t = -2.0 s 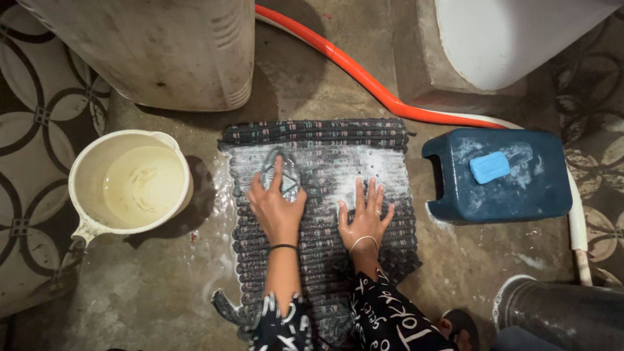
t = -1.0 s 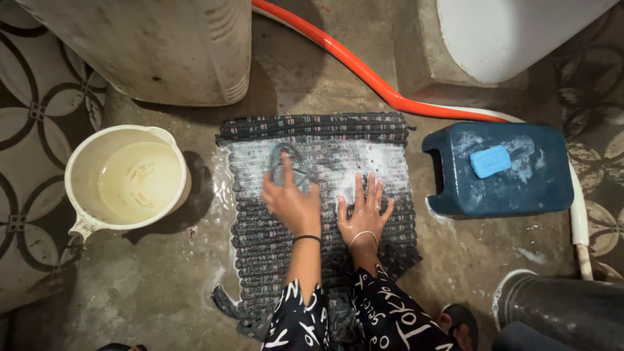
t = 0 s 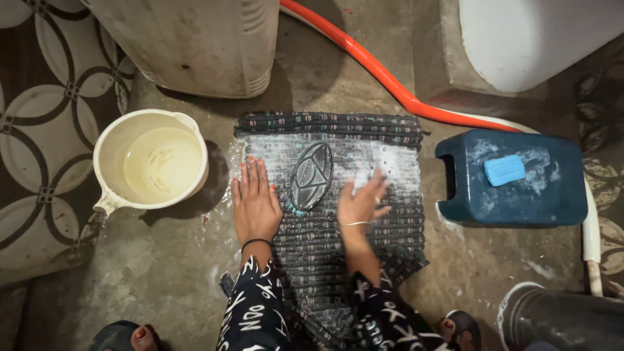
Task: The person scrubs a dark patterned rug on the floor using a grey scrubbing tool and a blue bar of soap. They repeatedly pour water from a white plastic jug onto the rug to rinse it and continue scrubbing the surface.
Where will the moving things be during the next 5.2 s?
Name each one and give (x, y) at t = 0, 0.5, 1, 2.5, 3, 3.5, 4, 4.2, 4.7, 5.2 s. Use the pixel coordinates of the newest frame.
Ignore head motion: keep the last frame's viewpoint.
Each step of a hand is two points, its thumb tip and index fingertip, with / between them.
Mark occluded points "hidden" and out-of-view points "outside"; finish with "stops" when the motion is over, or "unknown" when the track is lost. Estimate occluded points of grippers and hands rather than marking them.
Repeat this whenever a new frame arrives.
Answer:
grey oval scrubbing brush: (310, 177) (323, 167) (381, 164) (382, 184) (353, 179) stops
left hand: (271, 187)/(258, 160) (267, 188)/(259, 160) (267, 189)/(259, 160) (268, 185)/(260, 157) (266, 182)/(257, 158) (146, 157)/(149, 143) (267, 125)/(283, 122) (180, 115)/(185, 102) (208, 115)/(230, 104) (133, 164)/(146, 150)
right hand: (348, 179)/(380, 167) (305, 191)/(325, 140) (359, 171)/(386, 134) (360, 197)/(383, 159) (329, 178)/(357, 151) stops

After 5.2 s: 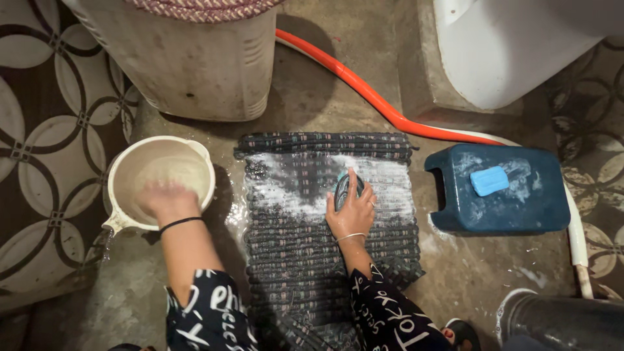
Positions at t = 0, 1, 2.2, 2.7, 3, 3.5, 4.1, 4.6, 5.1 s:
grey oval scrubbing brush: (348, 193) (349, 191) (306, 183) (392, 191) (312, 193) (356, 189) (401, 191) (374, 178) (301, 181)
left hand: (139, 187)/(152, 173) (319, 228)/(259, 182) (316, 231)/(260, 180) (316, 231)/(259, 179) (311, 229)/(260, 178) (315, 231)/(259, 180) stops
right hand: (330, 195)/(354, 169) (330, 198)/(356, 170) (291, 199)/(302, 161) (373, 192)/(403, 170) (302, 211)/(311, 170) (337, 205)/(363, 170) (382, 200)/(411, 175) (359, 189)/(375, 160) (291, 199)/(298, 161)

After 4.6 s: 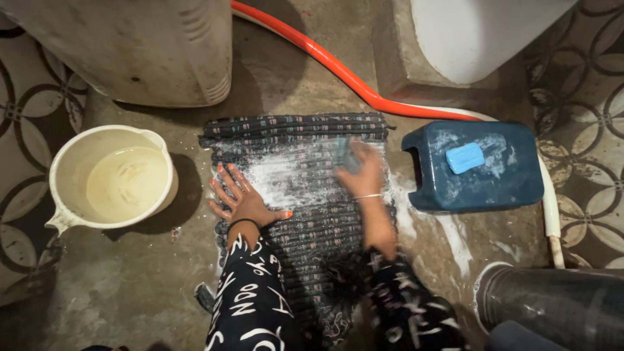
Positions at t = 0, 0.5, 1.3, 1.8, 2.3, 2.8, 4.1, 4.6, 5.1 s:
grey oval scrubbing brush: (351, 159) (273, 167) (306, 184) (307, 195) (377, 185) (378, 166) (318, 179) (318, 175) (318, 173)
left hand: (291, 215)/(228, 167) (293, 214)/(231, 166) (293, 215)/(231, 166) (292, 213)/(230, 165) (294, 213)/(231, 164) (293, 212)/(228, 166) (290, 213)/(224, 166) (278, 174)/(238, 161) (107, 187)/(114, 169)
right hand: (337, 172)/(352, 140) (265, 187)/(269, 145) (294, 202)/(305, 164) (295, 217)/(307, 175) (356, 197)/(383, 165) (359, 178)/(383, 149) (298, 194)/(309, 154) (299, 183)/(324, 153) (299, 181)/(324, 151)

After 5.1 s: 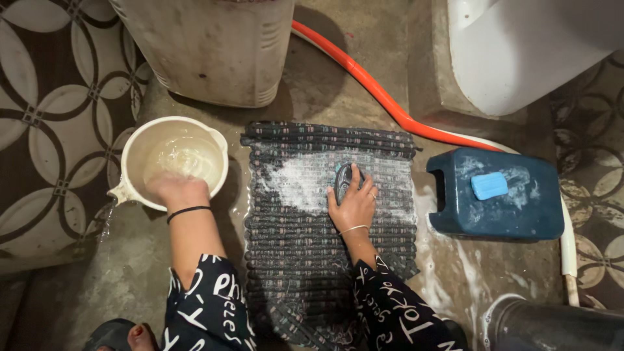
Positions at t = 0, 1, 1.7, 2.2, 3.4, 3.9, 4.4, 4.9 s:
grey oval scrubbing brush: (348, 184) (347, 184) (347, 185) (348, 186) (369, 180) (290, 172) (378, 178) (395, 189)
left hand: (154, 170)/(162, 155) (152, 163)/(165, 147) (153, 152)/(165, 140) (289, 128)/(297, 135) (281, 202)/(272, 175) stops
right hand: (330, 189)/(357, 165) (328, 188)/(355, 165) (329, 189)/(356, 165) (330, 190)/(357, 166) (353, 192)/(377, 161) (283, 190)/(301, 149) (353, 185)/(385, 157) (379, 194)/(405, 168)

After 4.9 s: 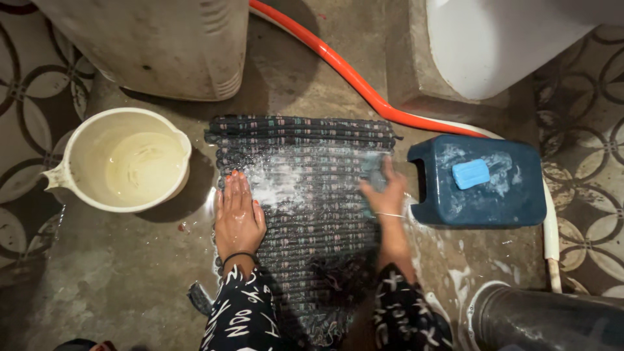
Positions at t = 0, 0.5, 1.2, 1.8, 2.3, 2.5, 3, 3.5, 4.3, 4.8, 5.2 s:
grey oval scrubbing brush: (376, 177) (275, 184) (280, 179) (230, 166) (284, 174) (227, 159) (284, 180) (309, 192) (323, 204) (264, 180) (278, 187)
left hand: (253, 202)/(240, 175) (252, 203)/(239, 175) (305, 190)/(271, 159) (259, 176)/(228, 137) (305, 194)/(295, 152) (253, 170)/(222, 140) (294, 206)/(297, 168) (320, 216)/(321, 176) (331, 226)/(331, 190) (281, 197)/(265, 162) (287, 210)/(284, 171)
right hand: (360, 184)/(386, 155) (270, 192)/(290, 157) (340, 196)/(365, 175) stops

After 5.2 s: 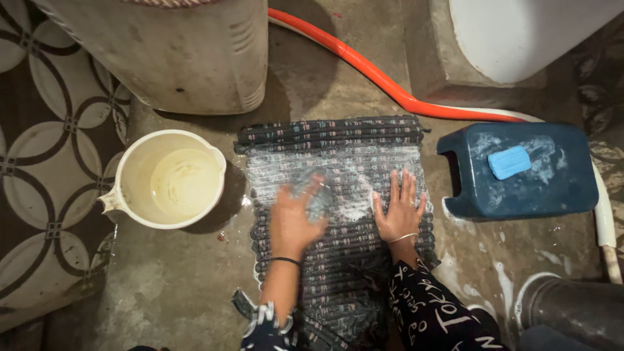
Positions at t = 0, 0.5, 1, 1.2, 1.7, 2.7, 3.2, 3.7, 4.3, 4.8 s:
grey oval scrubbing brush: (312, 194) (349, 211) (333, 189) (316, 167) (320, 144) (347, 193) (336, 189) (256, 175) (307, 185) (362, 215)
dark patterned woven rug: (339, 228) (339, 228) (339, 228) (337, 221) (339, 209) stops
left hand: (323, 216)/(317, 178) (361, 230)/(353, 192) (351, 199)/(334, 169) (335, 178)/(318, 147) (336, 158)/(321, 126) (355, 217)/(353, 179) (351, 212)/(341, 175) (280, 187)/(256, 157) (320, 198)/(309, 166) (370, 231)/(371, 200)
right hand: (376, 195)/(396, 171) (374, 195)/(395, 171) (375, 195)/(396, 171) (374, 195)/(395, 171) (372, 173)/(393, 149) (379, 191)/(398, 168) stops

